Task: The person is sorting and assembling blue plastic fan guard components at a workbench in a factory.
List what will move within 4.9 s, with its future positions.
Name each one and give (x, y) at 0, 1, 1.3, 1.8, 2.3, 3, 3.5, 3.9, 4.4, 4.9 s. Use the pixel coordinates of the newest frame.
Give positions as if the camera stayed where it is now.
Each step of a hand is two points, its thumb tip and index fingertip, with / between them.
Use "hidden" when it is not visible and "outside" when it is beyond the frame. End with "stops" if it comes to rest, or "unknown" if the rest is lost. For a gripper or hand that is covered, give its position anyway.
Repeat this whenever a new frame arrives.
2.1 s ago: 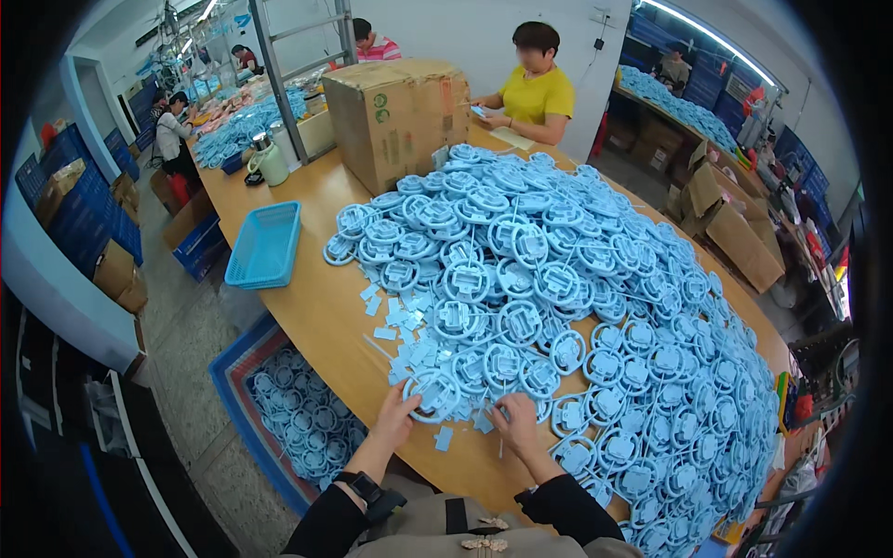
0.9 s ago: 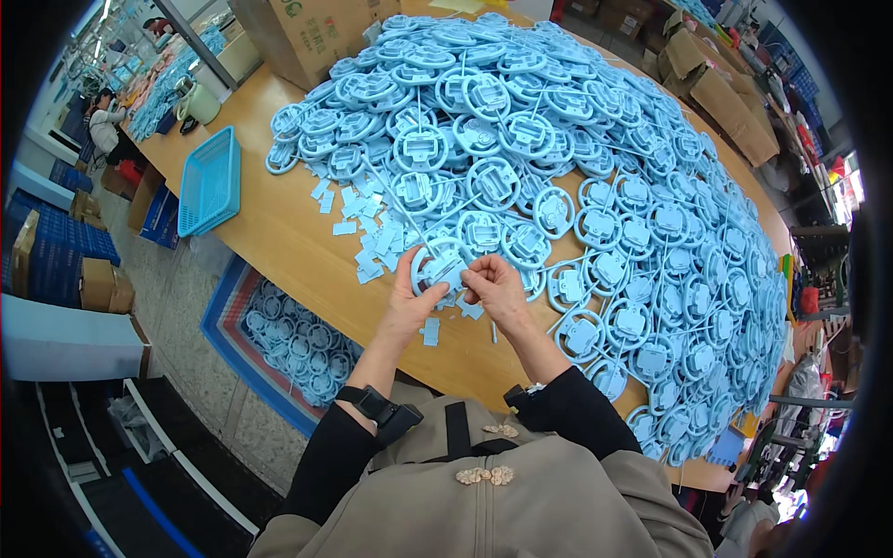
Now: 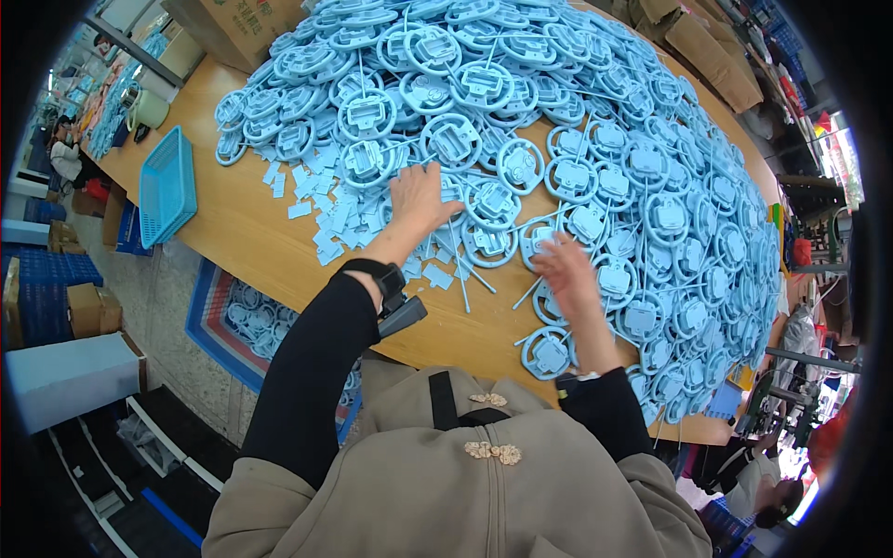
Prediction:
blue round fan guard: (414, 198) (337, 274) (408, 254) (435, 262) (634, 214) hidden hidden hidden hidden hidden
blue round fan guard: (449, 193) (449, 193) (449, 193) (449, 193) (405, 209) (344, 241) (417, 229) (425, 229) (504, 234) hidden
small blue rectangular cover: hidden (434, 282) (419, 249) (441, 262) hidden hidden hidden hidden hidden hidden
small blue rectangular cover: hidden hidden hidden hidden hidden (444, 261) (435, 239) (438, 236) (504, 241) hidden
left hand: (454, 207)/(434, 170) (327, 278)/(330, 257) (403, 262)/(395, 234) (430, 262)/(417, 244) (418, 238)/(413, 196) (356, 255)/(343, 208) (403, 223)/(395, 220) (424, 244)/(408, 231) (453, 233)/(427, 201) (376, 169)/(339, 141)
right hand: (562, 251)/(554, 239) (435, 297)/(431, 280) (447, 267)/(435, 248) (459, 253)/(462, 234) (606, 234)/(599, 226) (455, 278)/(452, 268) (442, 247)/(446, 245) (448, 241)/(452, 248) (526, 242)/(528, 235) (594, 239)/(590, 233)

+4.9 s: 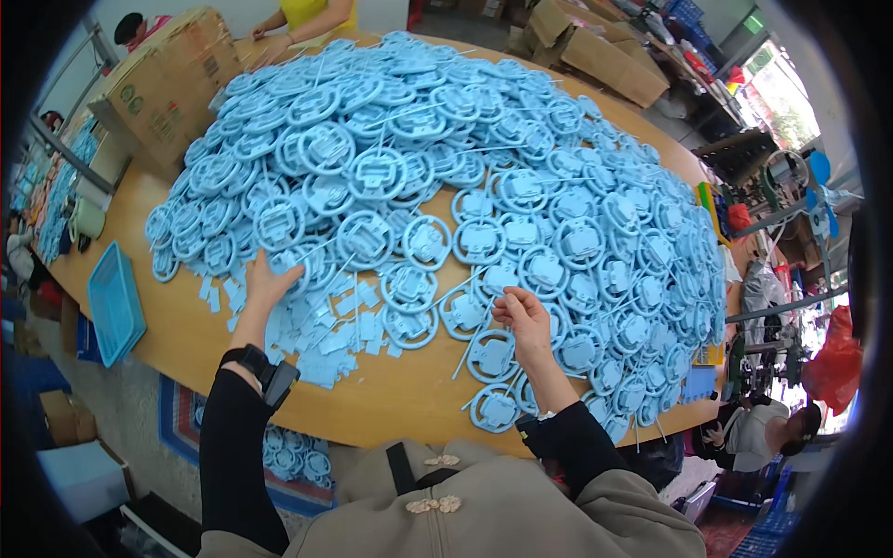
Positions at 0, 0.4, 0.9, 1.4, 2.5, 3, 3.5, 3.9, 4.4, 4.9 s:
blue round fan guard: (286, 268) (252, 350) (299, 376) (319, 336) (567, 233) hidden hidden hidden hidden hidden
blue round fan guard: (278, 223) (278, 223) (278, 223) (278, 223) (278, 223) (256, 282) (259, 351) (267, 344) (307, 332) (409, 311)
small blue rectangular cover: hidden hidden hidden hidden hidden hidden (327, 310) (315, 336) (328, 332) (414, 317)
left hand: (298, 270)/(260, 247) (246, 339)/(246, 329) (292, 376)/(298, 368) (321, 341)/(320, 323) (295, 265)/(266, 265) (264, 279)/(258, 271) (263, 347)/(261, 343) (273, 340)/(268, 329) (317, 337)/(303, 315) (409, 320)/(394, 293)
right hand: (512, 294)/(508, 288) (416, 304)/(417, 293) (345, 338)/(342, 327) (348, 338)/(346, 321) (502, 285)/(495, 269) (329, 325)/(328, 308) (337, 320)/(338, 312) (325, 330)/(325, 326) (339, 320)/(344, 298) (423, 311)/(426, 301)

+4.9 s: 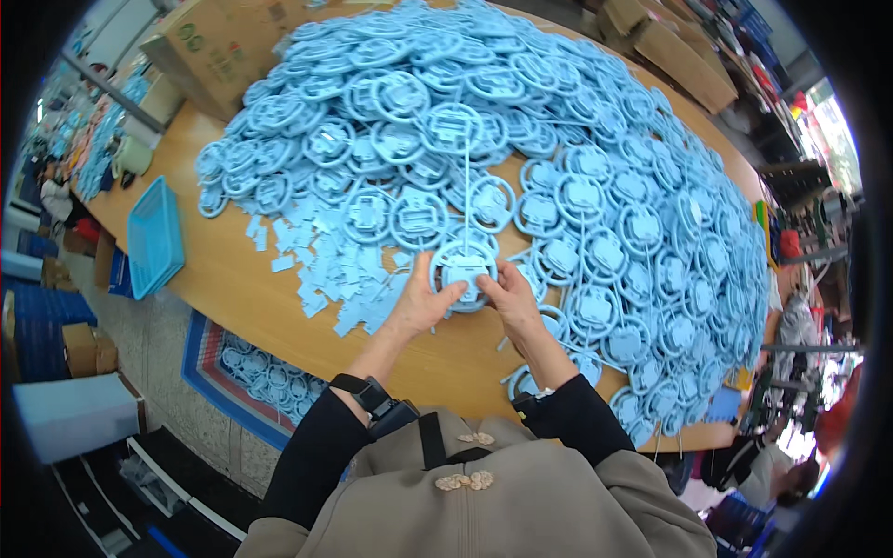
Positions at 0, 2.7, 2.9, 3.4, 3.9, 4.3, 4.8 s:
blue round fan guard: (368, 215) (368, 215) (368, 215) (368, 215) (330, 245) (281, 247) (331, 372)

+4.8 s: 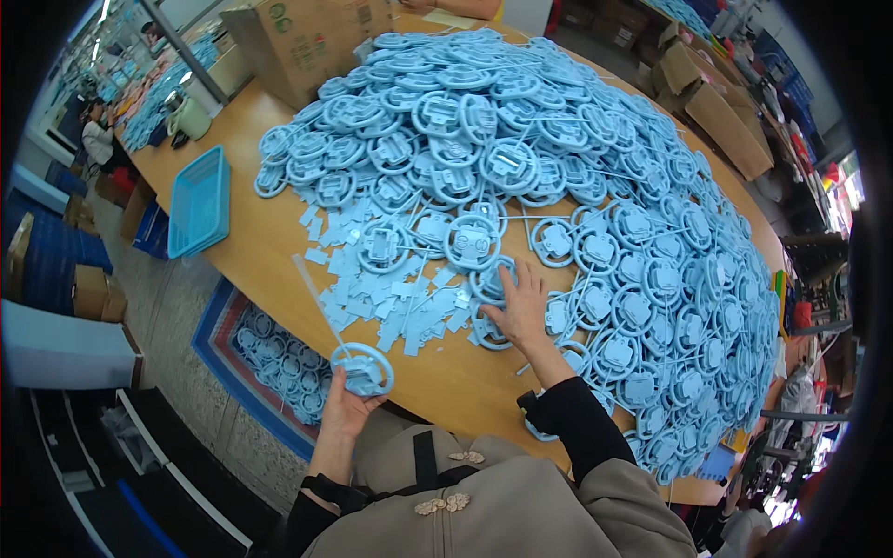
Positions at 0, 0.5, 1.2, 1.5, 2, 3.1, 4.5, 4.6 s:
blue round fan guard: (363, 370) (379, 351) (451, 297) (453, 294) (458, 302) hidden hidden hidden
blue round fan guard: (382, 247) (382, 247) (382, 247) (382, 247) (382, 247) (355, 304) (497, 319) (505, 320)
small blue rectangular cover: hidden (449, 301) (475, 299) (459, 297) (458, 309) hidden hidden hidden
small blue rectangular cover: hidden hidden hidden hidden hidden (445, 299) (494, 326) (502, 327)
left hand: (335, 366)/(356, 359) (368, 350)/(369, 335) (441, 310)/(436, 287) (458, 313)/(442, 287) (457, 314)/(445, 293) (348, 308)/(343, 289) (493, 328)/(479, 304) (500, 329)/(486, 305)
right hand: (488, 306)/(500, 271) (451, 314)/(452, 304) (479, 296)/(486, 284) (470, 301)/(479, 297) (470, 307)/(474, 295) (456, 309)/(453, 299) (507, 325)/(506, 323) (514, 327)/(513, 324)

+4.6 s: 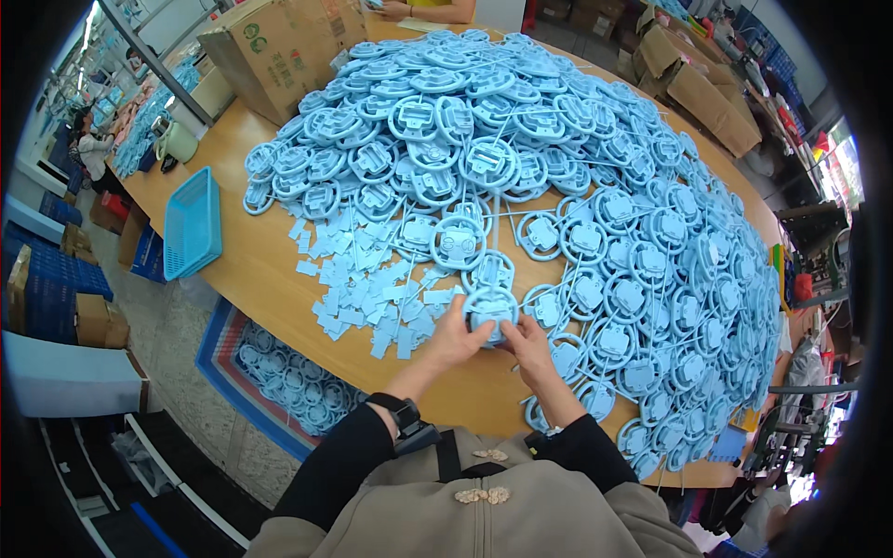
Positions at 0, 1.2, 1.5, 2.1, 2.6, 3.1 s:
blue round fan guard: (456, 243) (378, 289) (403, 306) (450, 325) (472, 318) (489, 308)
small blue rectangular cover: hidden (443, 303) (435, 317) (454, 328) (476, 328) (487, 317)
left hand: (488, 322)/(472, 299) (353, 293)/(374, 271) (394, 316)/(391, 298) (445, 330)/(439, 307) (464, 326)/(454, 304) (471, 317)/(463, 302)
right hand: (501, 318)/(501, 316) (456, 330)/(452, 319) (438, 337)/(439, 311) (471, 329)/(479, 309) (488, 325)/(495, 315) (498, 313)/(497, 315)

